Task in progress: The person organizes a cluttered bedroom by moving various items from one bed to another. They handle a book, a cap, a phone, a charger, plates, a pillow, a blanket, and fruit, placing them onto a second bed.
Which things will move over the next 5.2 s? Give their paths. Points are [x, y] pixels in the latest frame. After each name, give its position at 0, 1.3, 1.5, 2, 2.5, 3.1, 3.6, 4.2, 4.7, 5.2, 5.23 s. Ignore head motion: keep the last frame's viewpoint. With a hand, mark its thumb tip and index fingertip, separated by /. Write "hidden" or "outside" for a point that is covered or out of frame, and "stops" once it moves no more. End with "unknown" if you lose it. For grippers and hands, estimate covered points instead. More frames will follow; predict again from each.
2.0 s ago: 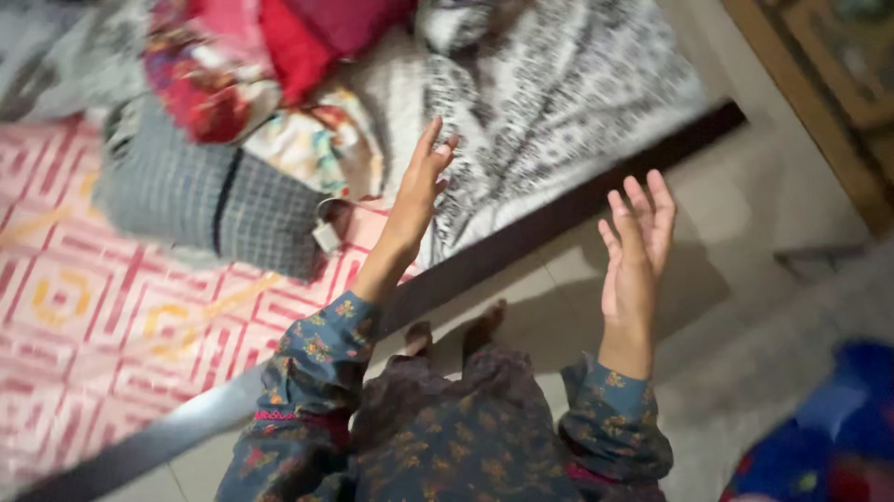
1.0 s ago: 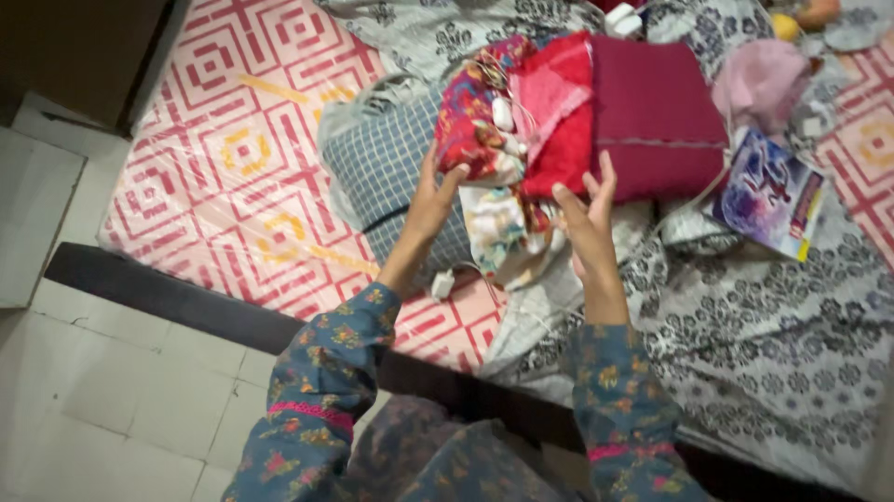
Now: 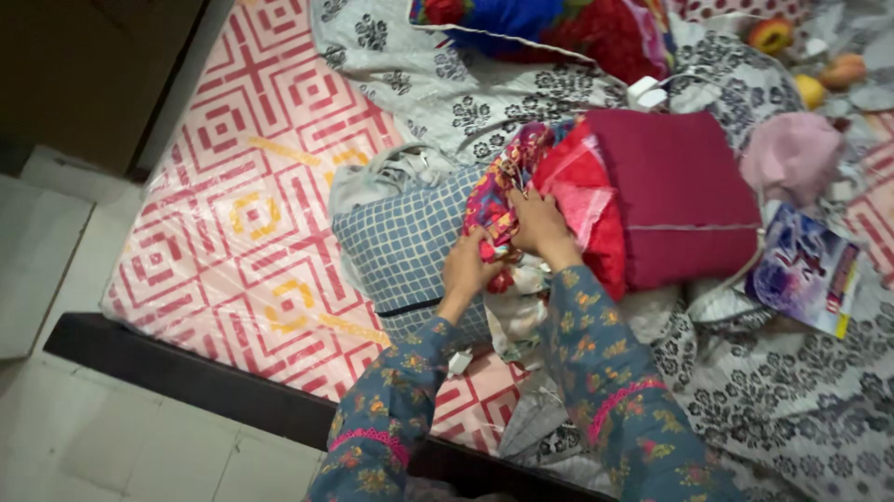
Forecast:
bundle of colorful floral cloths: [534, 216] outside outside outside outside outside hidden hidden hidden hidden hidden
left hand: [508, 264]/[487, 240] outside outside outside unknown
right hand: [514, 236]/[512, 197] outside outside unknown

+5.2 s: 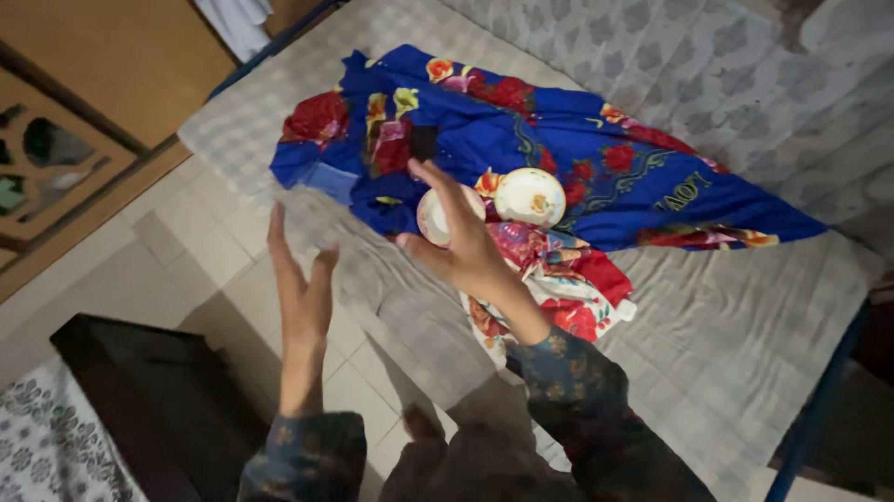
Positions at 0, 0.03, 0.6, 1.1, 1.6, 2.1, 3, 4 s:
left hand: [327, 250]/[273, 205] [319, 257]/[264, 216] [135, 457]/[54, 449] outside outside outside outside outside
right hand: [400, 241]/[414, 165] [390, 246]/[403, 169] [177, 405]/[147, 327] outside outside outside outside outside

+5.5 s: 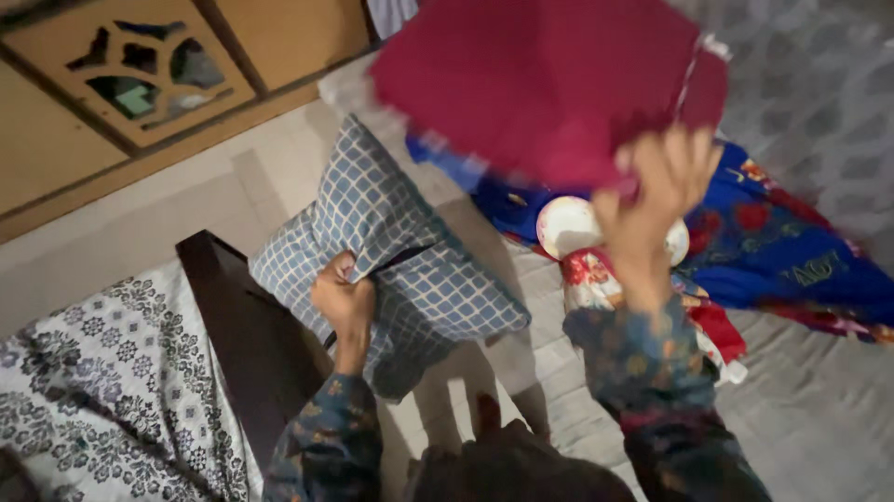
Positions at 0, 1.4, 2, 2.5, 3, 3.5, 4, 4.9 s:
blue checked cushion: [384, 265] [461, 221] [471, 179] [484, 124] [512, 59] [530, 88] stops
maroon cushion: [552, 84] [641, 126] stops
left hand: [358, 264]/[357, 264] [311, 265]/[244, 245] [395, 177]/[358, 138] [422, 86]/[390, 47] outside outside [520, 13]/outside [620, 226]/[658, 162]
right hand: [602, 193]/[625, 181] [494, 264]/[531, 201] [493, 201]/[566, 124] [515, 107]/[569, 48] [522, 5]/outside [538, 32]/outside [553, 54]/[607, 23] [629, 306]/[706, 351]

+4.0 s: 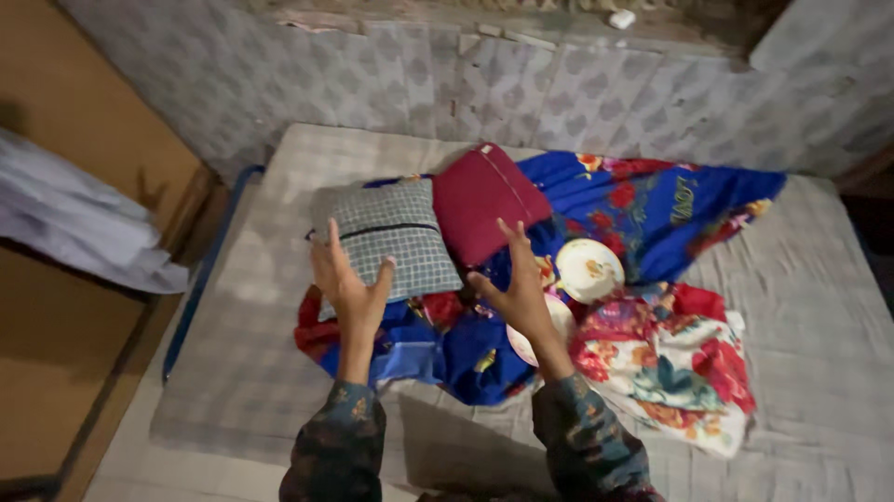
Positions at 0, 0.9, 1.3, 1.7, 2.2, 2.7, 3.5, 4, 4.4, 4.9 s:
left hand: [393, 259]/[330, 222] [725, 411]/[703, 332] outside outside outside outside outside outside outside outside
right hand: [471, 276]/[503, 219] outside outside outside outside unknown

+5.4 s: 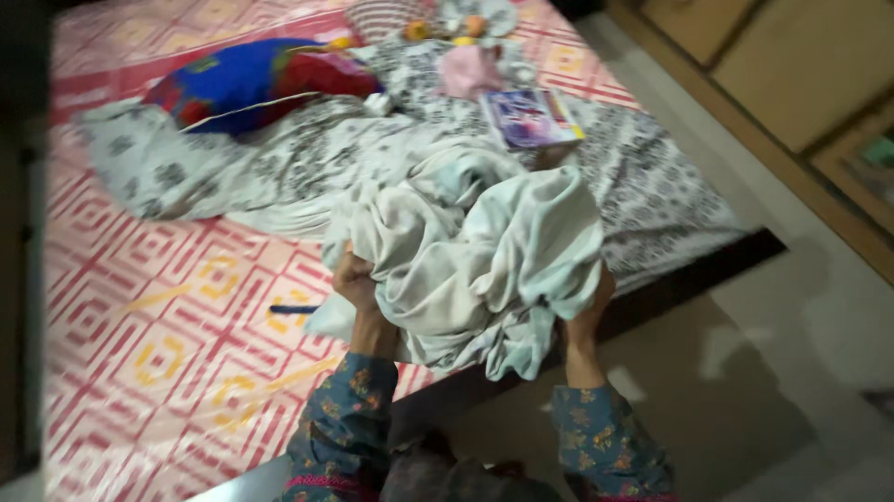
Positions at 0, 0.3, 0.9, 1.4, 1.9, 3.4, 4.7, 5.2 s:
crumpled pale grey cloth: [468, 258] [588, 288] [812, 498] outside hidden outside stops
left hand: [375, 253]/[366, 270] [485, 242]/[468, 261] [781, 398]/[844, 424] outside unknown
right hand: [573, 250]/[570, 238] [704, 325]/[697, 311] outside outside outside outside unknown

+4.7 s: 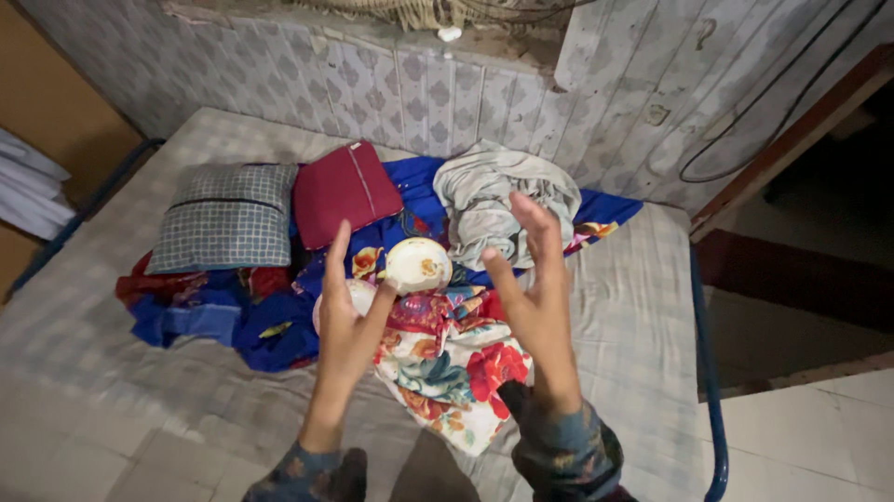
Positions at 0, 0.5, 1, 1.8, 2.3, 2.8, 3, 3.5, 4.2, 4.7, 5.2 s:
left hand: [388, 286]/[343, 229] [377, 241]/[326, 174] [332, 260]/[272, 195] [124, 449]/outside outside unknown
right hand: [489, 254]/[518, 202] [502, 183]/[543, 120] [474, 186]/[513, 121] [249, 334]/[268, 241] outside unknown

